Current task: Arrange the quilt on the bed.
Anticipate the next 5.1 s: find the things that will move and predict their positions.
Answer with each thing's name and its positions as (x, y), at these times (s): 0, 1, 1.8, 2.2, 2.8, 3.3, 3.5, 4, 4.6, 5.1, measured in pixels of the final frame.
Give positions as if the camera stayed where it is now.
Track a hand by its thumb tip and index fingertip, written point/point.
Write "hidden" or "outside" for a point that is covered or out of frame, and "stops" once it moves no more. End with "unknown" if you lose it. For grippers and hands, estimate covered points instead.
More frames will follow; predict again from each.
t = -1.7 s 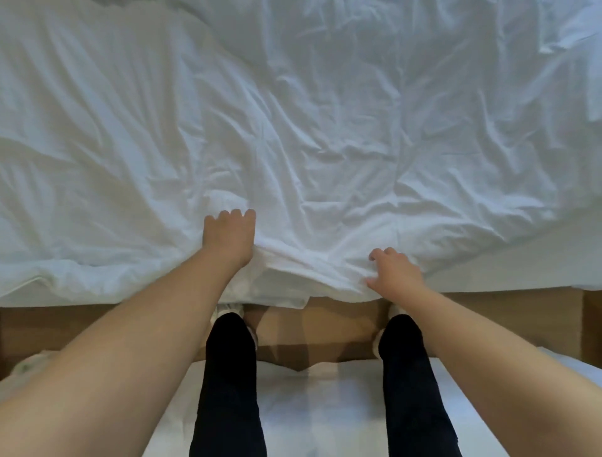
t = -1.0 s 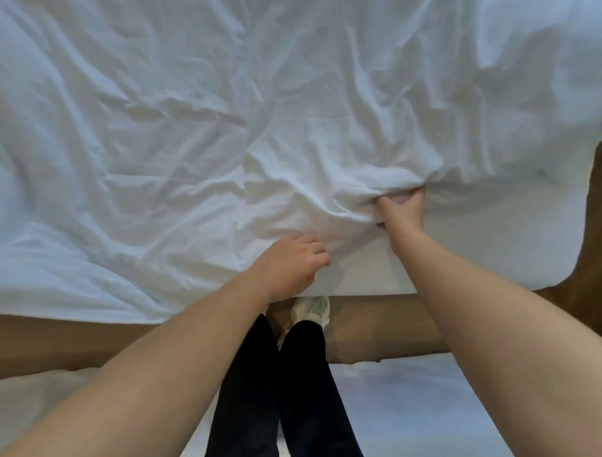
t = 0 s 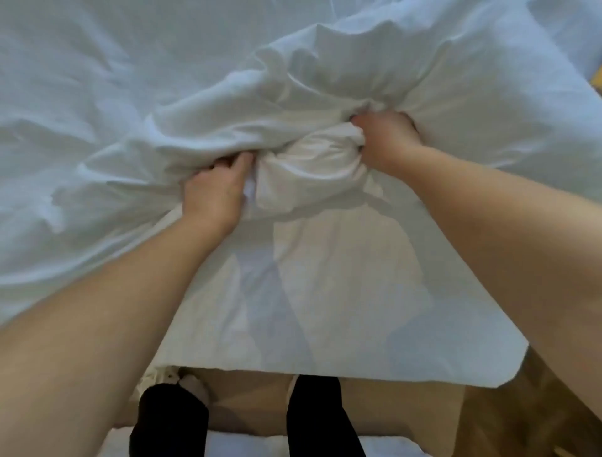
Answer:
white quilt: (245, 113) (283, 124) (323, 119) (330, 131) (359, 125) (368, 115) (360, 128) (398, 122) (340, 180) (355, 141)
left hand: (235, 193)/(246, 160) (361, 145)/(358, 103) (467, 258)/(437, 178) (484, 261)/(490, 257) (391, 188)/(364, 169) (515, 184)/(486, 163) (468, 178)/(455, 179) outside (422, 140)/(426, 113) (364, 118)/(385, 82)
right hand: (361, 143)/(354, 131) (455, 160)/(470, 150) (518, 152)/(505, 162) outside outside/(542, 148) outside/(567, 138) (600, 141)/(547, 152) outside (571, 158)/(577, 132) (480, 120)/(510, 121)

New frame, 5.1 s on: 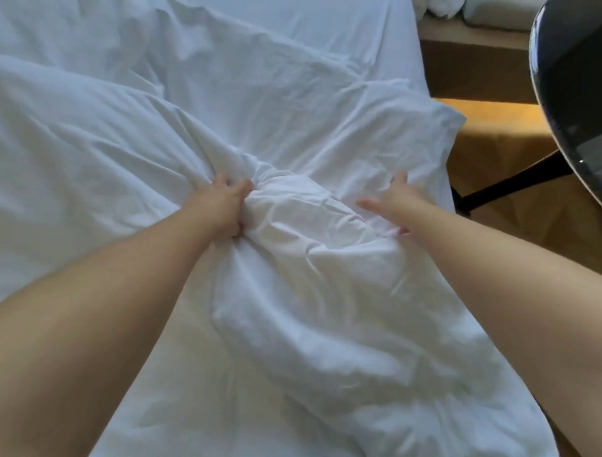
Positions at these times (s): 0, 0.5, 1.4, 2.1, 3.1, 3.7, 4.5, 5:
white quilt: (235, 245) (259, 210) (219, 227) (105, 353) (94, 258) (231, 238) (234, 169) (253, 229)
left hand: (234, 224)/(250, 187) (273, 137)/(270, 106) (208, 346)/(199, 308) outside (128, 401)/(145, 356) (263, 296)/(273, 305) (297, 218)/(285, 191) (230, 320)/(245, 297)
right hand: (349, 202)/(386, 193) (514, 4)/outside (318, 284)/(339, 254) outside (243, 390)/(239, 332) (404, 422)/(467, 425) (532, 216)/(551, 201) (395, 303)/(383, 288)

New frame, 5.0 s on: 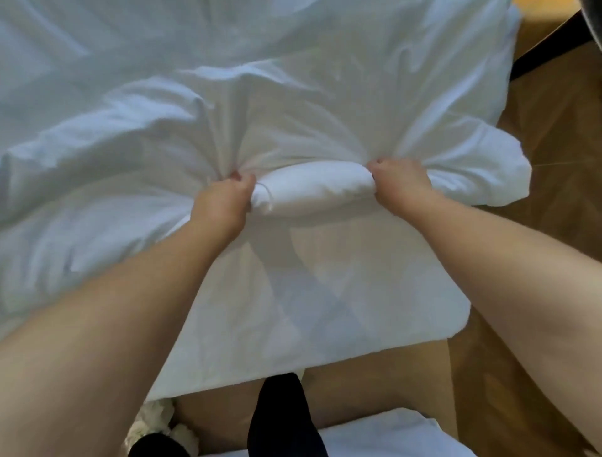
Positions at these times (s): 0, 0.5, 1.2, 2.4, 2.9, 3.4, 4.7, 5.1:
white quilt: (245, 113) (236, 193) (248, 120) (64, 236) outside outside outside outside
left hand: (232, 203)/(244, 184) (254, 355)/(257, 325) (215, 82)/(204, 52) (25, 407)/(76, 380) outside outside outside outside
right hand: (387, 183)/(376, 172) (363, 370)/(366, 339) (456, 98)/(466, 82) (184, 389)/(185, 364) outside outside outside outside

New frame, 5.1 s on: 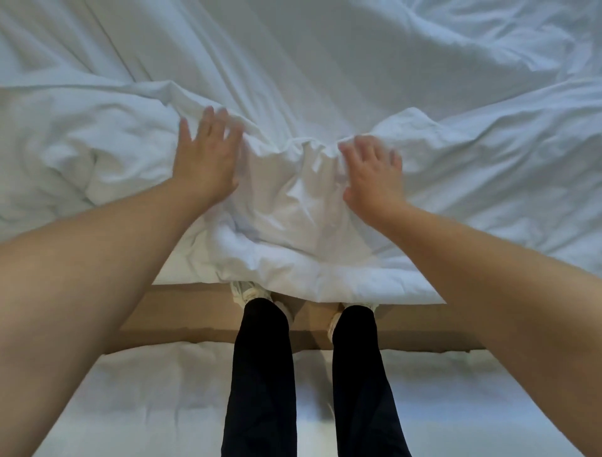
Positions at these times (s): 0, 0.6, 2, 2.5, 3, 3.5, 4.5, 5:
white quilt: (301, 132) outside outside outside outside outside outside outside
left hand: (234, 169)/(234, 122) outside outside outside outside outside outside outside
right hand: (351, 183)/(343, 144) outside outside (20, 120)/outside outside outside/(8, 238) outside (48, 128)/(74, 107)

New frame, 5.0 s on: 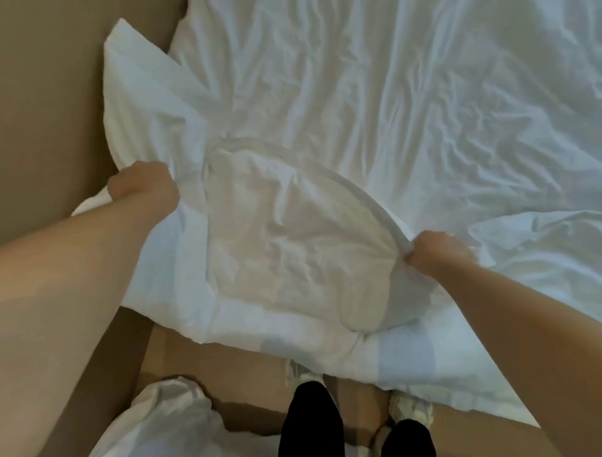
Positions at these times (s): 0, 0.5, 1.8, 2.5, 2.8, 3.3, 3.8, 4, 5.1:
white quilt: (376, 170) (388, 120) (323, 101) outside (484, 186) (484, 186) (484, 186) (484, 186) (485, 207)
left hand: (161, 184)/(151, 175) (228, 125)/(200, 73) outside outside unknown
right hand: (412, 253)/(424, 237) (429, 126)/(449, 84) (205, 210)/(234, 173) (334, 305)/(349, 209) unknown

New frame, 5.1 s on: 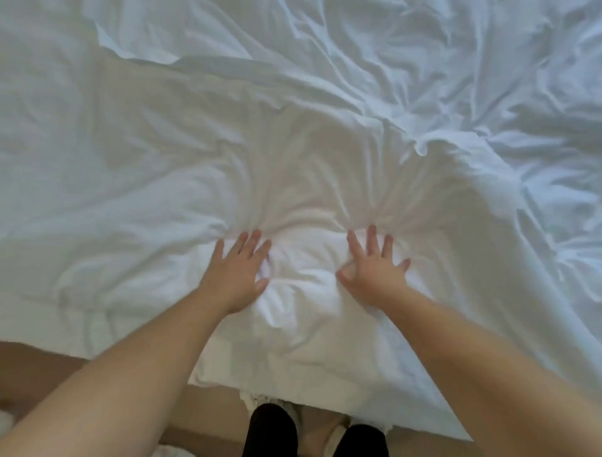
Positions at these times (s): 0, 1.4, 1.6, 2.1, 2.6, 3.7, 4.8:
white quilt: (310, 179) (433, 198) (446, 218) (462, 201) (476, 199) (478, 170) (480, 280)
left hand: (267, 274)/(267, 236) (522, 220)/(512, 197) (504, 268)/(485, 251) (590, 232)/(571, 190) outside/(570, 215) (590, 51)/(575, 22) outside
right hand: (341, 272)/(350, 233) outside outside outside outside (562, 144)/outside outside

